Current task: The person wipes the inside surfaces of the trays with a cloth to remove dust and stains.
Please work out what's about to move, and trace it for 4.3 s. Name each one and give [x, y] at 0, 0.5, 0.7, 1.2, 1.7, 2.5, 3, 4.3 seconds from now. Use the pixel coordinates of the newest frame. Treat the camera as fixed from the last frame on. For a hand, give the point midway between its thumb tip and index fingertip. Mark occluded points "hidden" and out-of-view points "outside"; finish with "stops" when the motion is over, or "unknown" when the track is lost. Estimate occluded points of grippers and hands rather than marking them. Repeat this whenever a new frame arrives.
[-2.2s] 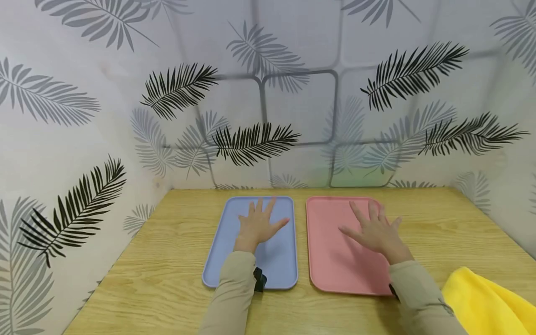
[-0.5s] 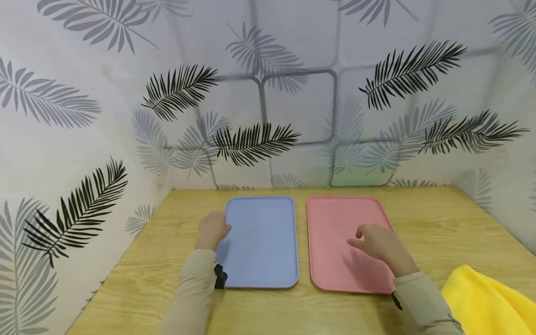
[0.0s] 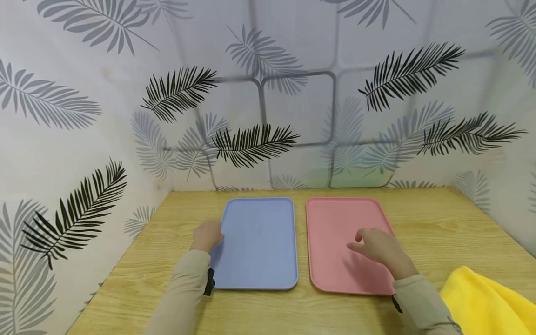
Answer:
blue plastic tray: [255, 241] [255, 241] [255, 241] [255, 240] [259, 239] [259, 237] [265, 230] [308, 233]
left hand: [225, 229] [225, 234] [225, 232] [222, 229] [226, 228] [230, 226] [233, 224] [266, 221]
right hand: [347, 239] [347, 241] [347, 242] [346, 242] [345, 243] [347, 245] [348, 244] [365, 247]

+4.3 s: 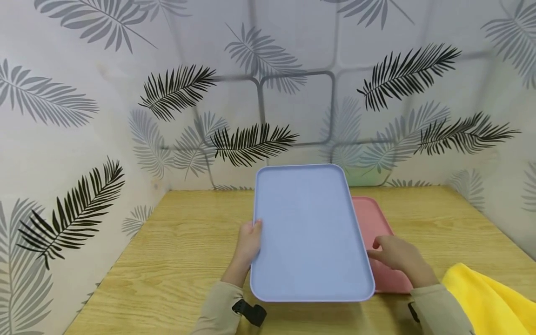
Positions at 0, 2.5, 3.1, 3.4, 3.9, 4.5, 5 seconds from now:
blue plastic tray: [307, 232] [311, 236] [312, 236] [314, 236] [317, 238] [327, 241] [336, 245]
yellow and black cloth: [488, 304] [461, 290] [423, 229] [406, 217] [357, 214] [320, 224] [317, 220]
left hand: [265, 220] [269, 221] [270, 221] [272, 222] [276, 223] [280, 227] [287, 229]
right hand: [363, 245] [436, 244] [426, 192] [400, 177] [357, 164] [304, 174] [296, 170]

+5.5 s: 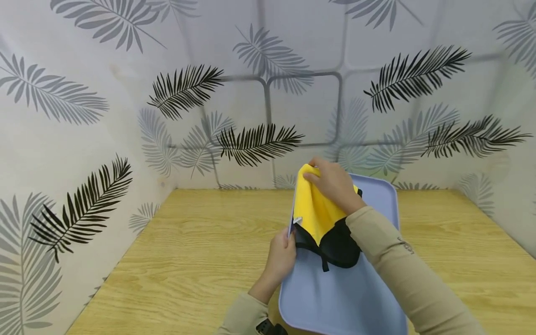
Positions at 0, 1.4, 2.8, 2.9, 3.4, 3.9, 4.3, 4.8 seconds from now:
blue plastic tray: [346, 248] [341, 250] [334, 246] [335, 246] [338, 248] [345, 252] stops
yellow and black cloth: [325, 219] [345, 223] [365, 225] [361, 224] [344, 222] [325, 224] [324, 225] [334, 225]
right hand: [304, 170] [327, 175] [348, 178] [344, 177] [326, 176] [308, 176] [305, 178] [316, 179]

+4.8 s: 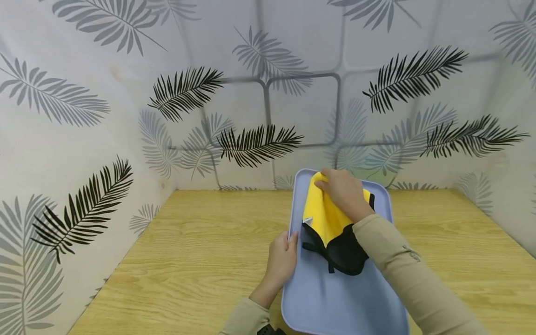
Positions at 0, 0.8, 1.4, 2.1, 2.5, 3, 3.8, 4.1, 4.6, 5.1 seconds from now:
blue plastic tray: [343, 251] [334, 249] [332, 249] [336, 250] [340, 252] [343, 252] [340, 252] [334, 250] [326, 246] [326, 246]
yellow and black cloth: [333, 225] [368, 229] [376, 234] [348, 230] [330, 233] [326, 234] [342, 234] [355, 235] [374, 238] [371, 239]
right hand: [316, 179] [346, 185] [355, 188] [327, 183] [311, 184] [303, 188] [321, 186] [334, 187] [353, 191] [352, 192]

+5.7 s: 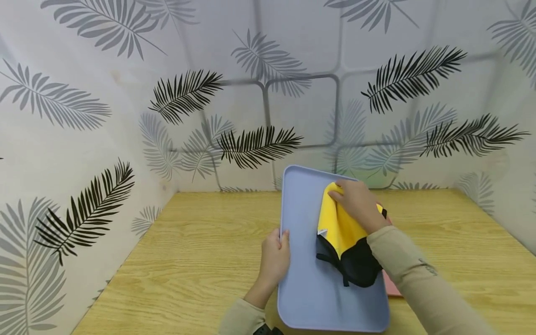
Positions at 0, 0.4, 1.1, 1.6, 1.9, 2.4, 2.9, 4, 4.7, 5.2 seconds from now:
blue plastic tray: [329, 247] [334, 248] [340, 253] [342, 252] [343, 252] [337, 251] [333, 251] [323, 246] stops
yellow and black cloth: [348, 235] [335, 235] [325, 239] [327, 239] [330, 240] [340, 240] [349, 241] [369, 244] [367, 246] [348, 245]
right hand: [329, 187] [316, 189] [301, 194] [303, 195] [308, 195] [318, 195] [327, 196] [348, 198] [344, 198] [325, 197]

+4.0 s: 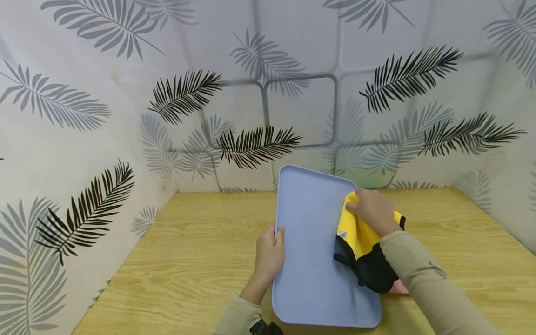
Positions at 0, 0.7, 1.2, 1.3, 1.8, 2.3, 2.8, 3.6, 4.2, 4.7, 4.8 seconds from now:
yellow and black cloth: [368, 243] [365, 244] [347, 244] [342, 243] [319, 245] [320, 245] [331, 247] [360, 248] [367, 248] [352, 248] [348, 248]
right hand: [347, 197] [343, 197] [324, 196] [319, 196] [294, 198] [293, 198] [307, 199] [335, 201] [343, 198] [328, 200] [323, 199]

